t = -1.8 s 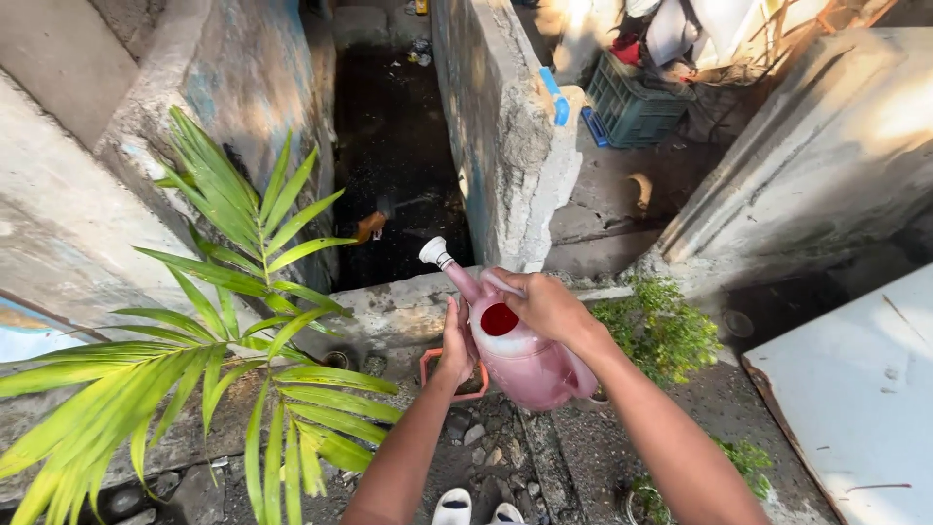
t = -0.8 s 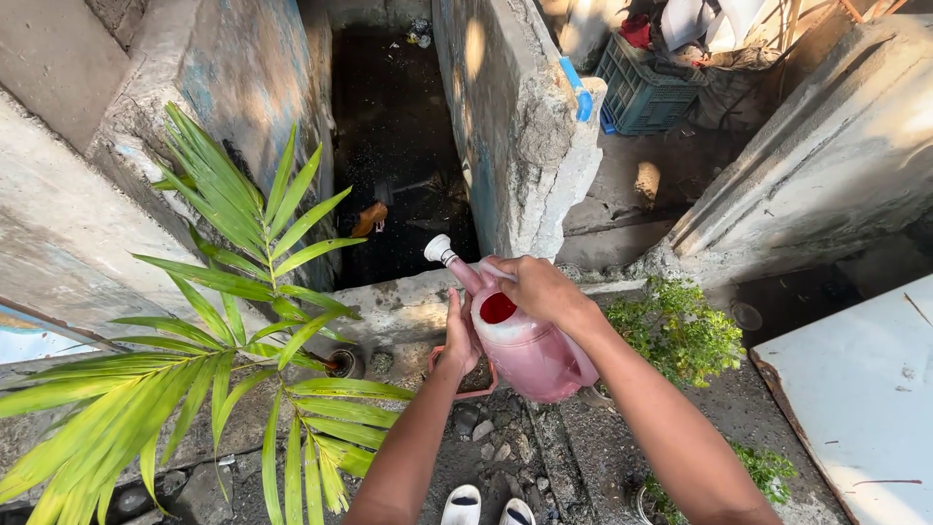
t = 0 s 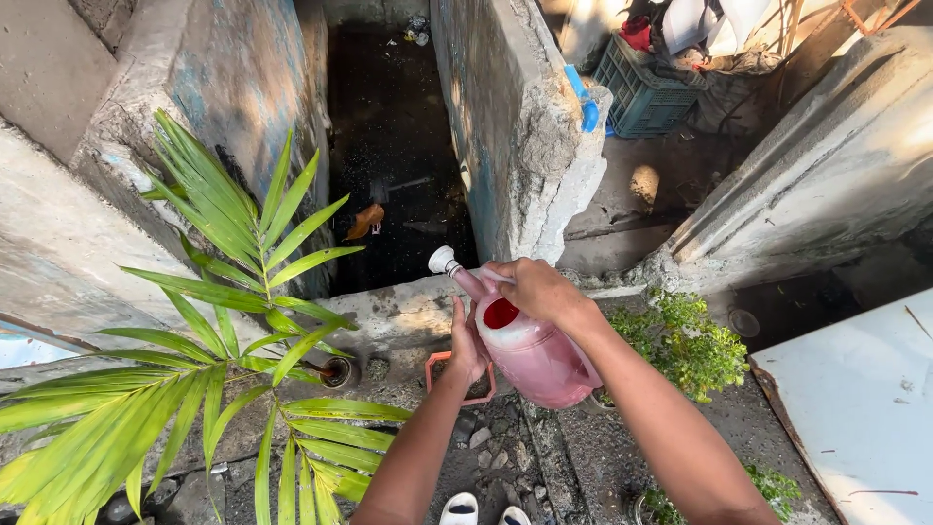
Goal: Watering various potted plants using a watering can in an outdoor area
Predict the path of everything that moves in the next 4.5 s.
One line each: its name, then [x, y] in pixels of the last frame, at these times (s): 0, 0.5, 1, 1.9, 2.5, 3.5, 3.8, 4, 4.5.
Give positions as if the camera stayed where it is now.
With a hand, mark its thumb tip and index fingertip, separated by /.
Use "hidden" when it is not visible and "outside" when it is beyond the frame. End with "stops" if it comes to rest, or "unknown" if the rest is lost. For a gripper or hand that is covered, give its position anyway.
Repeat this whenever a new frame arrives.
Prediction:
pink watering can: [525, 347] [523, 346] [522, 357] [620, 406] [760, 502] [804, 492] [803, 480] [801, 475] [803, 470]
left hand: [451, 294]/[475, 297] [450, 285]/[468, 284] [452, 292]/[467, 290] [591, 306]/[600, 303] [739, 376]/[734, 372] [769, 366]/[764, 379] [761, 357]/[756, 375] [758, 353]/[755, 373] [755, 350]/[771, 377]
right hand: [499, 292]/[481, 275] [505, 302]/[488, 283] [510, 315]/[497, 301] [654, 383]/[660, 347] [838, 495]/[843, 452] [859, 415]/[844, 384] [856, 399]/[840, 374] [856, 394]/[840, 370] [856, 383]/[840, 362]

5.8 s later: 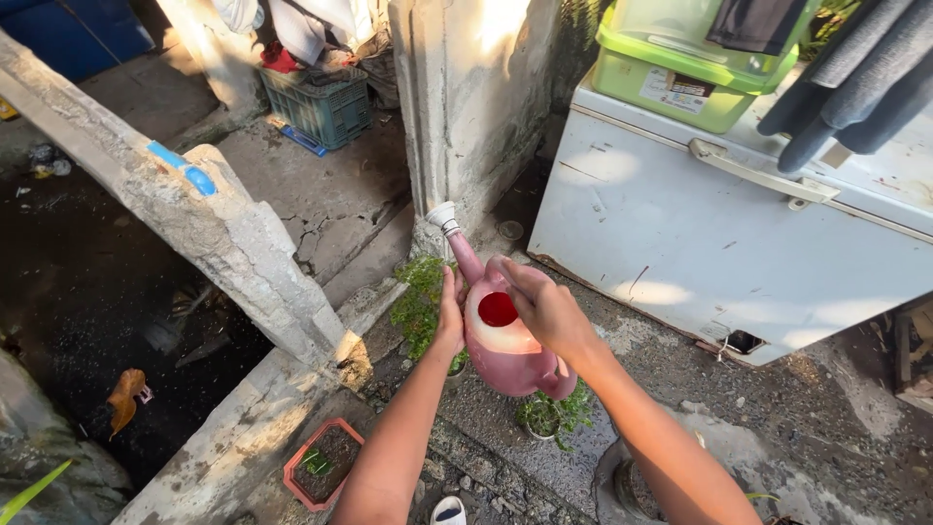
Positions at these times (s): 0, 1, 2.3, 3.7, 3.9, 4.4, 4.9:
pink watering can: [509, 332] [590, 403] outside [706, 474] [708, 473] [706, 468] [708, 465]
left hand: [446, 261]/[463, 264] [544, 303]/[556, 299] [646, 390]/[645, 372] [626, 375]/[637, 372] [628, 374]/[639, 372] [620, 370]/[629, 368] [637, 356]/[629, 351]
right hand: [501, 291]/[492, 261] [612, 386]/[612, 340] outside/[788, 472] [699, 390]/[676, 368] [705, 391]/[681, 370] [704, 389]/[679, 368] [726, 421]/[702, 376]

